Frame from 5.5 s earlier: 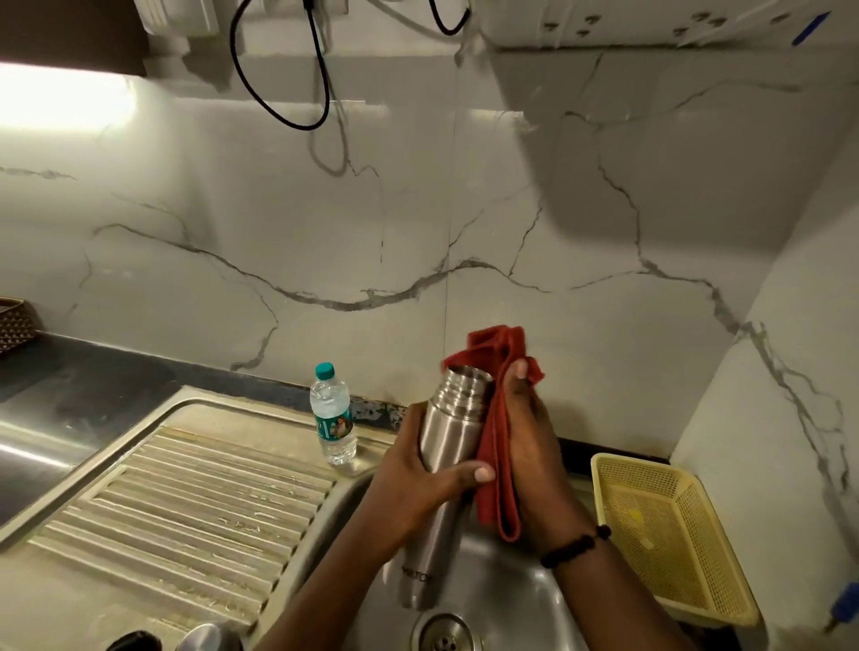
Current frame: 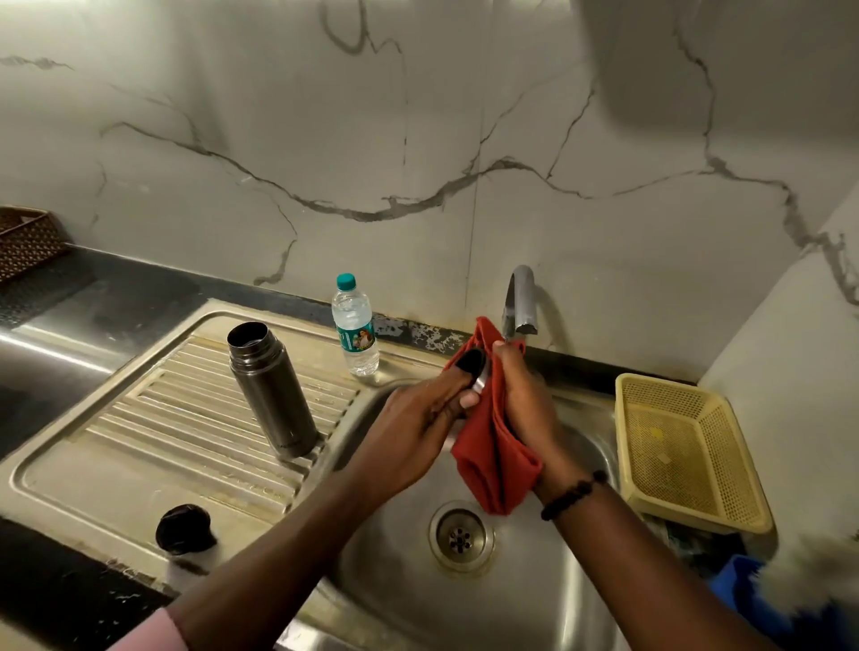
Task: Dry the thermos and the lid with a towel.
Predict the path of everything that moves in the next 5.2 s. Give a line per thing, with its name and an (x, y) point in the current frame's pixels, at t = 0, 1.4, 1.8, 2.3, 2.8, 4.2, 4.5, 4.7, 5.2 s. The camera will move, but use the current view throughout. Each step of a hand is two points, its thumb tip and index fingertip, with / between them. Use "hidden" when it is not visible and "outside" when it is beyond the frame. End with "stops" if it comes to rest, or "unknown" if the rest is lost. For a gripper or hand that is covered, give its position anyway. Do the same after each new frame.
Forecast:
red towel: (491, 430) (475, 472) (496, 416) (455, 438) (454, 452) hidden hidden hidden (476, 410)
steel cup lid with black lining: (471, 372) (449, 395) (428, 404) (437, 413) (425, 388) (427, 408) (443, 398) (433, 399) (412, 402)
left hand: (474, 386)/(481, 388) (471, 405)/(472, 390) (444, 418)/(429, 380) (428, 369)/(442, 374) (417, 344)/(440, 356) (420, 361)/(434, 381) (458, 362)/(455, 368) unknown
right hand: (552, 285)/(521, 309) (484, 378)/(460, 416) (497, 384)/(505, 349) (442, 433)/(428, 411) (428, 394)/(429, 382) unknown

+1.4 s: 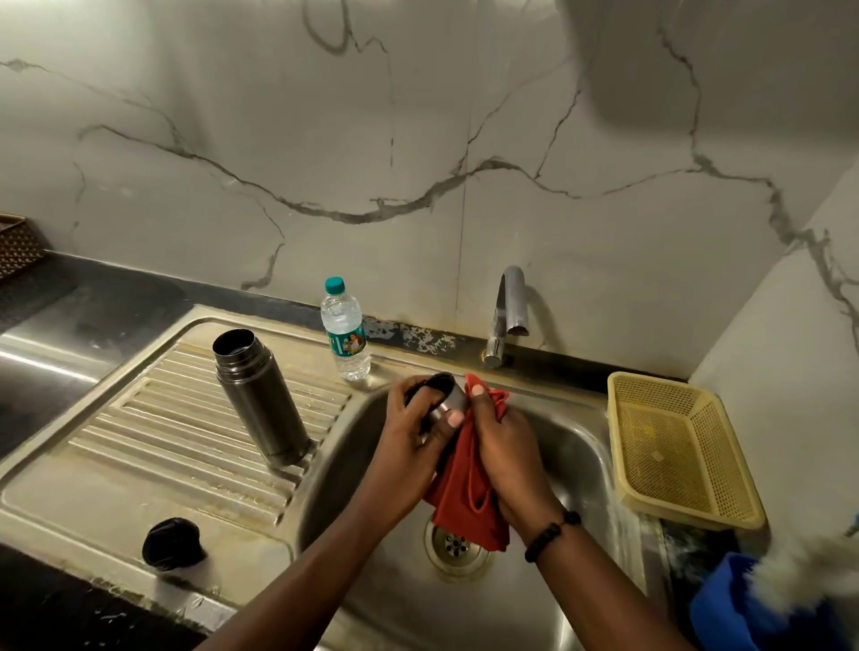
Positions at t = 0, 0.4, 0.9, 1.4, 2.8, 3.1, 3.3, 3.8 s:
red towel: (468, 477) (489, 419) (448, 443) (446, 458) hidden hidden hidden (468, 414)
steel cup lid with black lining: (440, 399) (419, 408) (429, 418) (417, 392) (418, 413) (435, 402) (425, 404) (404, 406)
left hand: (463, 409)/(463, 394) (436, 422)/(420, 384) (418, 373)/(433, 377) (408, 348)/(430, 359) (410, 365)/(425, 385) (448, 367)/(446, 372) unknown
right hand: (475, 381)/(452, 419) (488, 387)/(496, 351) (435, 438)/(419, 416) (419, 399)/(420, 387) unknown

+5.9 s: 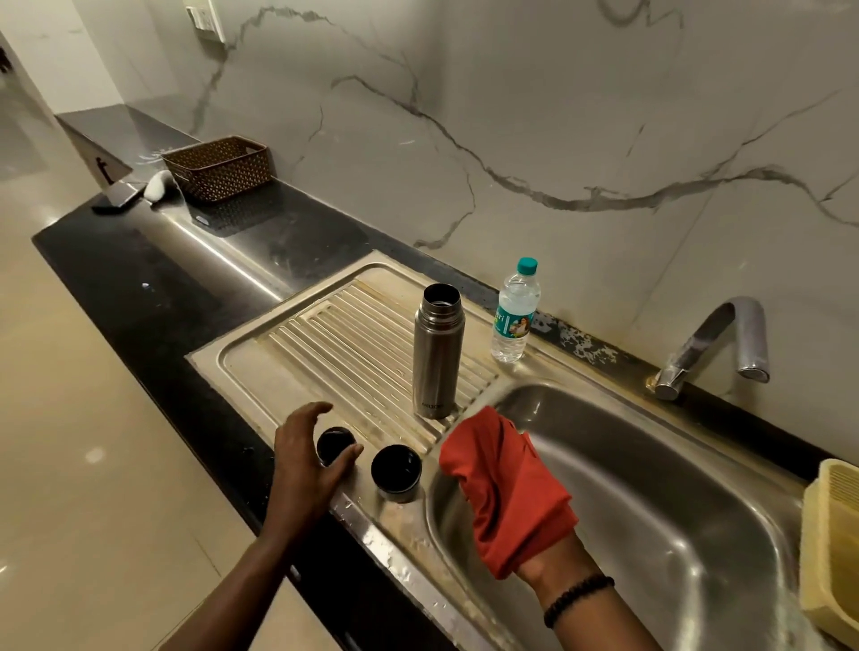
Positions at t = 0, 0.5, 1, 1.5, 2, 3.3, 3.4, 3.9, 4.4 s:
red towel: hidden hidden (626, 481) (639, 499) (644, 500) (746, 452) (701, 461) (651, 446) (694, 515)
black thermos stopper: hidden (366, 416) (554, 440) (643, 454) (628, 459) (656, 420) (662, 428) (636, 421) (689, 430)

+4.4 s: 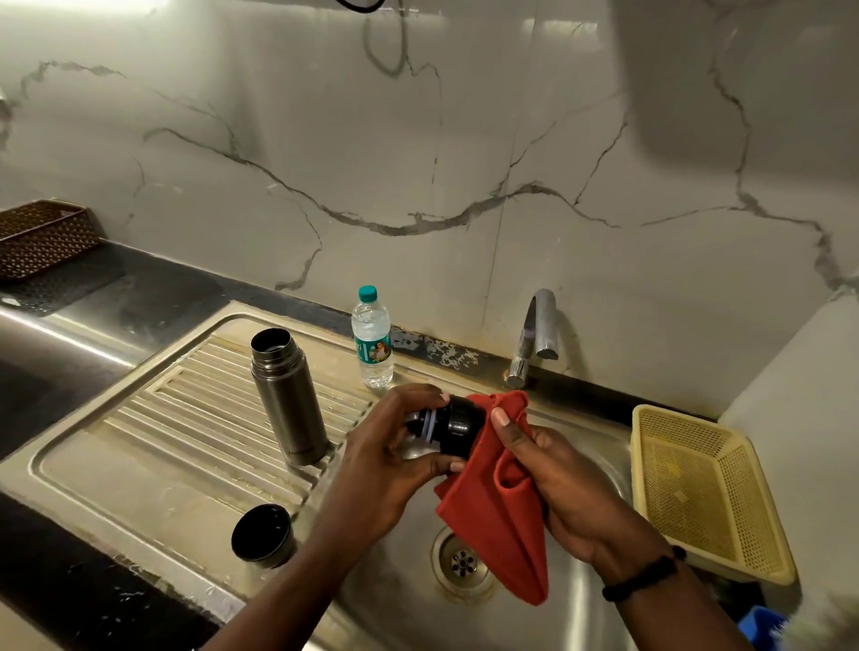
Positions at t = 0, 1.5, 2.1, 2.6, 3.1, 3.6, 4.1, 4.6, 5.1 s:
red towel: (501, 494) (500, 462) (504, 452) (532, 434) (514, 431) (494, 422) (517, 437) (512, 458) (579, 434)
black thermos stopper: (448, 425) (455, 441) (458, 441) (457, 419) (476, 411) (458, 430) (487, 407) (485, 412) (450, 407)
left hand: (461, 453)/(441, 395) (465, 469)/(455, 422) (462, 474)/(458, 407) (461, 428)/(448, 410) (484, 444)/(468, 384) (496, 440)/(502, 412) (504, 430)/(499, 362) (487, 436)/(490, 371) (470, 442)/(440, 388)
right hand: (493, 419)/(477, 443) (505, 440)/(491, 426) (507, 402)/(484, 400) (525, 432)/(526, 392) (519, 400)/(502, 390) (499, 440)/(502, 370) (516, 408)/(519, 364) (512, 385)/(488, 390) (589, 412)/(557, 390)

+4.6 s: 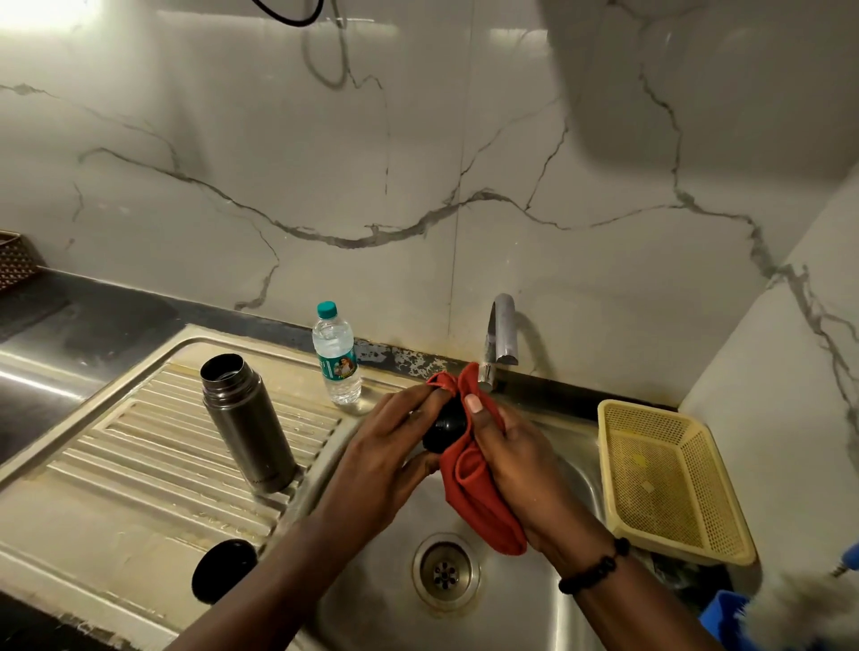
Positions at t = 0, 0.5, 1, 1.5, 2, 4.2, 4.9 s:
red towel: (476, 470) (541, 439) (459, 453) (453, 500) (451, 490) (361, 521) (414, 517)
black thermos stopper: (446, 425) (411, 422) (426, 444) (430, 440) (400, 449) (126, 558) (125, 566)
left hand: (450, 450)/(448, 383) (433, 458)/(401, 404) (456, 457)/(441, 427) (448, 465)/(425, 416) (427, 475)/(401, 427) (174, 529)/(129, 494) (376, 459)/(379, 453)
right hand: (470, 396)/(449, 401) (548, 416)/(516, 397) (442, 434)/(453, 418) (465, 452)/(447, 436) (449, 459)/(435, 440) (270, 434)/(228, 440) (412, 516)/(405, 500)

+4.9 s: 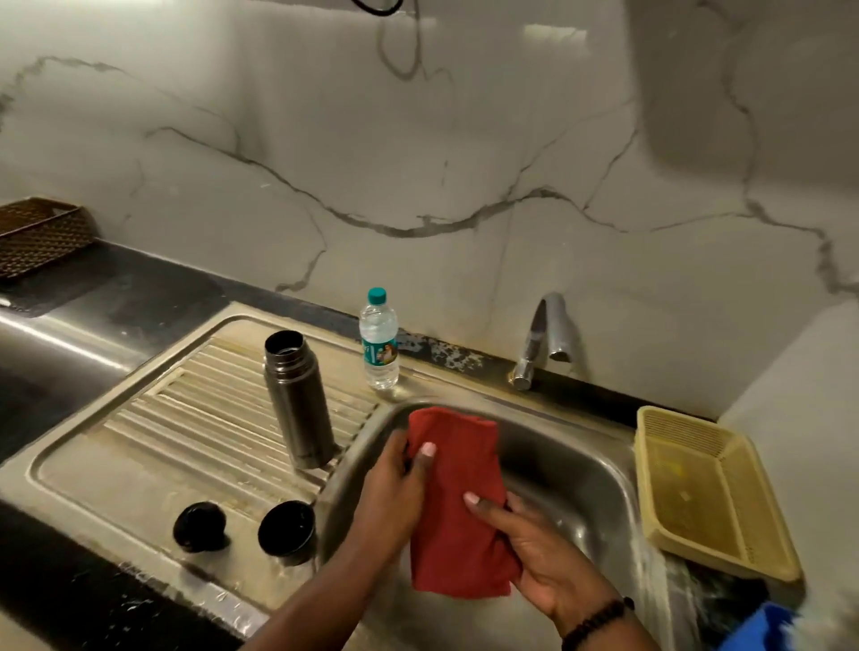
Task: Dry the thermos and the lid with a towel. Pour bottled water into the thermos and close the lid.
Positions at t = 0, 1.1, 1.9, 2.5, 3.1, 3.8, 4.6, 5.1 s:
red towel: (459, 503) (686, 485) (709, 500) stops
clear plastic water bottle: (380, 342) (380, 342) (380, 342) (389, 348) (398, 354) (470, 440) (446, 482) (425, 496)
teal bottle cap: (377, 295) (377, 295) (377, 295) hidden hidden (476, 370) (433, 421) (369, 423)
left hand: (431, 443)/(434, 438) (665, 518)/(658, 498) (576, 486)/(588, 492) (419, 311)/(402, 278) (407, 314)/(401, 300) (489, 372)/(495, 352) (433, 427)/(457, 408) (392, 424)/(377, 416)
right hand: (464, 501)/(454, 485) (738, 487)/(740, 478) (617, 488)/(619, 476) (430, 414)/(462, 368) (403, 389)/(454, 326) (440, 444)/(473, 385) (414, 496)/(441, 428) (394, 517)/(416, 451)

